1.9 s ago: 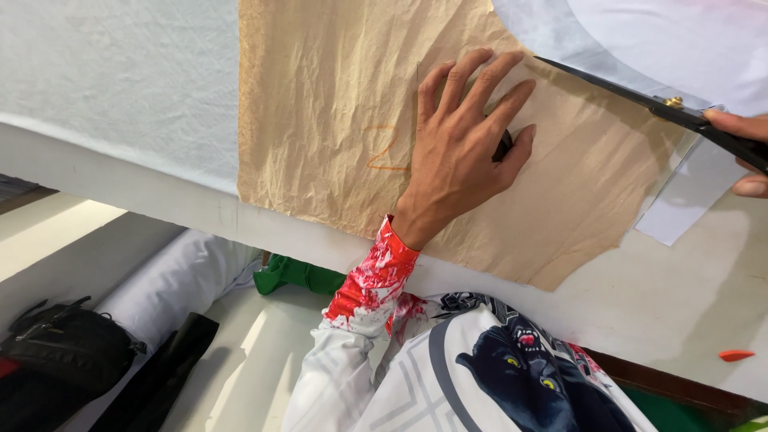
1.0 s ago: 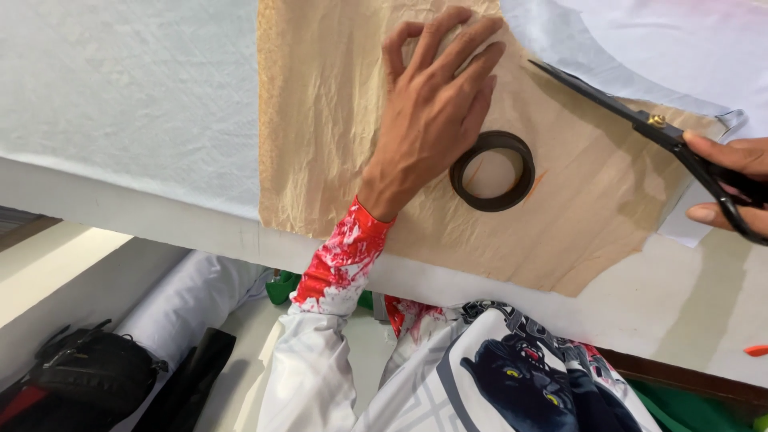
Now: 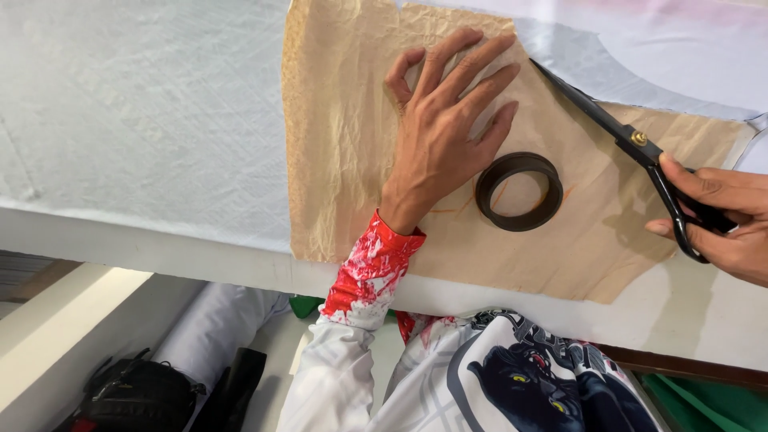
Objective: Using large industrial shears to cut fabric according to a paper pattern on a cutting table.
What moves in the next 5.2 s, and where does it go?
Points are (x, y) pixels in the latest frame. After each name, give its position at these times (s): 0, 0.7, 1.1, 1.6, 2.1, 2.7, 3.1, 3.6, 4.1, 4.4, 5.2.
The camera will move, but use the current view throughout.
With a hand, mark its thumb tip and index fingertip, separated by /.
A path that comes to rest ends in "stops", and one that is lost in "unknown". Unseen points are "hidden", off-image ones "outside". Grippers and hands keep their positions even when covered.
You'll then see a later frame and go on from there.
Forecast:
large black tailor's shears: (637, 144) (607, 148) (595, 148) (579, 146) (563, 140) (559, 124) (558, 105) outside outside outside (647, 62)
curved white fabric offcut: (654, 58) (654, 58) (654, 58) (654, 58) (654, 58) (654, 58) (654, 58) outside outside outside (753, 155)
left hand: (506, 92)/(514, 78) (507, 91)/(514, 74) (508, 90)/(516, 71) (507, 91)/(515, 71) (507, 92)/(515, 71) (509, 91)/(517, 72) (513, 95)/(518, 73) (517, 101)/(518, 80) (512, 112)/(522, 77) (515, 121)/(516, 93) (488, 116)/(484, 94)
right hand: (654, 222)/(660, 149) (609, 226)/(628, 158) (608, 224)/(614, 167) (578, 223)/(595, 167) (547, 221)/(580, 161) (542, 209)/(574, 145) (544, 197)/(573, 133) (714, 229)/outside (763, 189)/outside outside (743, 115)/(683, 64)

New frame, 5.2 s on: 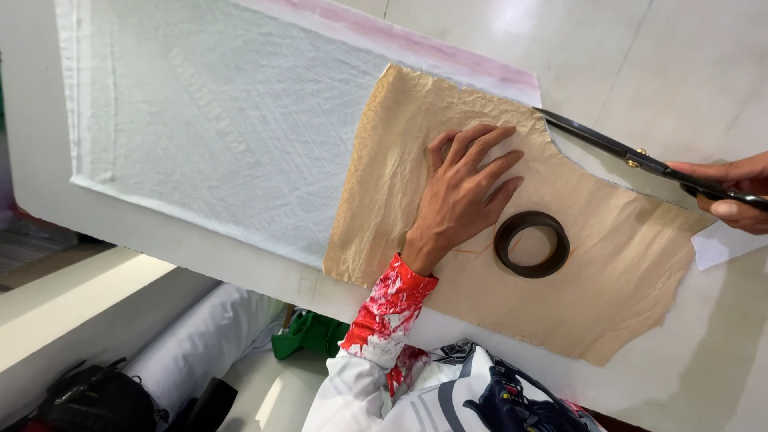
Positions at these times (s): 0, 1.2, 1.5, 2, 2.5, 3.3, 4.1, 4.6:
large black tailor's shears: (640, 160) (628, 138) (612, 131) (596, 119) (575, 110) (542, 96) (495, 76) (482, 67)
left hand: (519, 174)/(519, 157) (515, 174)/(514, 157) (514, 174)/(513, 158) (510, 173)/(510, 160) (510, 174)/(510, 159) (508, 174)/(506, 161) (498, 168)/(499, 165) (486, 164)/(497, 168)
right hand: (713, 210)/(667, 166) (696, 195)/(654, 139) (678, 189)/(642, 132) (666, 178)/(623, 121) (643, 168)/(598, 110) (605, 153)/(563, 100) (550, 127)/(516, 79) (544, 117)/(501, 69)

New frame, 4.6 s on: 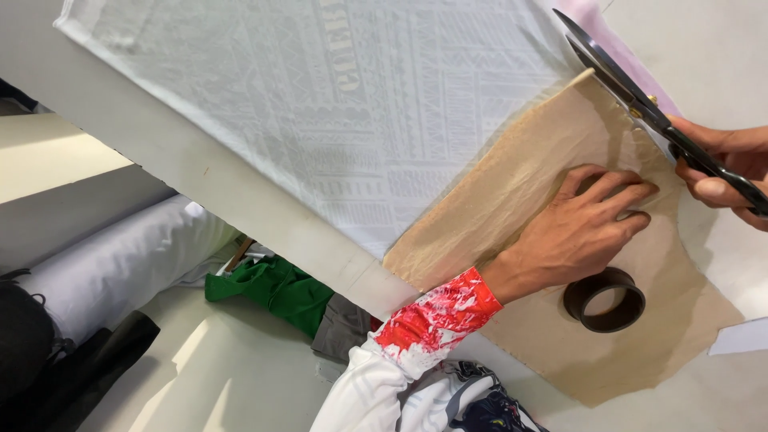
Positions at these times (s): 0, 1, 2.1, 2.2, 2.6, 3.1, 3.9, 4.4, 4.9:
large black tailor's shears: (646, 109) (601, 56) outside outside outside outside outside outside outside
left hand: (623, 216)/(633, 225) (623, 227)/(635, 228) (619, 230)/(630, 232) (622, 229)/(632, 233) (624, 238)/(647, 228) (629, 236)/(656, 226) outside outside outside
right hand: (696, 192)/(661, 119) (647, 140)/(619, 66) (613, 61)/outside (603, 60)/outside (609, 51)/outside (611, 78)/(576, 20) (599, 68)/(576, 19) (586, 54)/outside (573, 40)/outside

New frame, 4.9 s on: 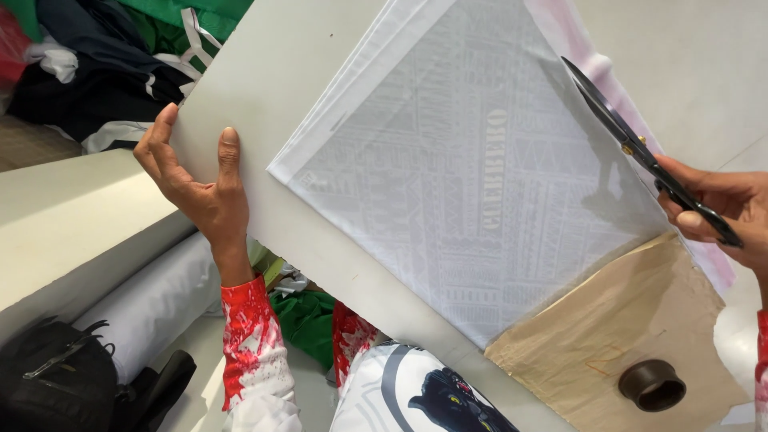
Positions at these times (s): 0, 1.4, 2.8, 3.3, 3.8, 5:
large black tailor's shears: (635, 148) (600, 81) hidden (477, 378) (365, 316) (253, 247)
left hand: (226, 128)/(172, 108) (225, 127)/(169, 105) (177, 154)/(141, 121) unknown
right hand: (677, 223)/(656, 157) (639, 157)/(623, 91) unknown

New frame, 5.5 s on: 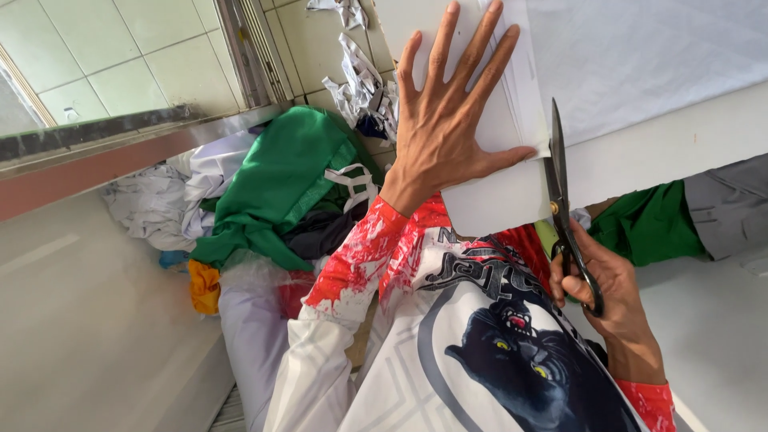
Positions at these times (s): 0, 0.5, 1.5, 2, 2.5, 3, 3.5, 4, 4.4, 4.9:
large black tailor's shears: (559, 209) (575, 205) (562, 212) (557, 189) (560, 177) (560, 166) (558, 141) (553, 113) (550, 96) (545, 59)
left hand: (549, 150)/(515, 36) (553, 146)/(522, 28) (545, 142)/(512, 30) (540, 140)/(510, 26) (538, 143)/(509, 27) (537, 141)/(508, 22) (537, 142)/(507, 20) (534, 141)/(507, 18) (535, 142)/(506, 17) (531, 136)/(504, 15)
right hand: (570, 281)/(568, 216) (603, 286)/(582, 223) (572, 282)/(573, 227) (565, 262)/(569, 207) (572, 246)/(568, 192) (573, 238)/(572, 181) (573, 212)/(570, 157) (572, 186)/(565, 131) (562, 173)/(564, 115) (574, 132)/(561, 83)

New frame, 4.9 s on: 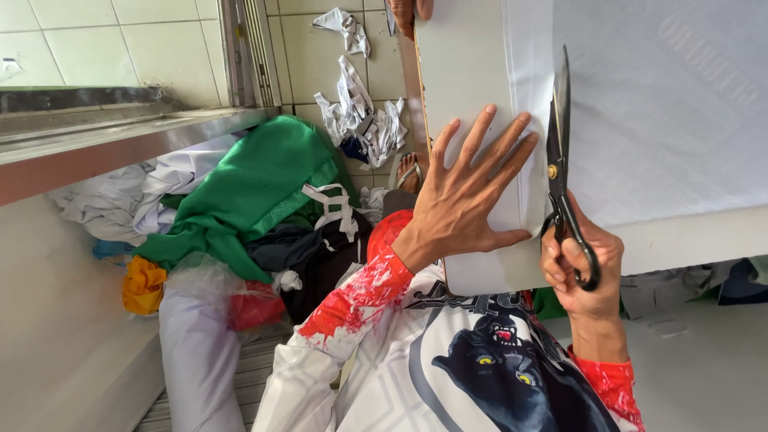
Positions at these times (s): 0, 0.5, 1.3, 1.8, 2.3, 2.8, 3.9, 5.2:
large black tailor's shears: (557, 173) (559, 145) (560, 101) (562, 81) outside outside outside outside
long pink and white fabric strip: (529, 72) (529, 72) (529, 72) (529, 72) (529, 72) outside (671, 100) (671, 100)
left hand: (534, 233)/(535, 136) (533, 231)/(536, 135) (533, 229)/(534, 136) (535, 230)/(535, 136) (537, 217)/(527, 128) (514, 190)/(521, 188) outside outside
right hand: (574, 243)/(565, 194) (566, 215)/(562, 165) (556, 175)/(569, 121) (556, 165)/(571, 106) outside outside outside outside

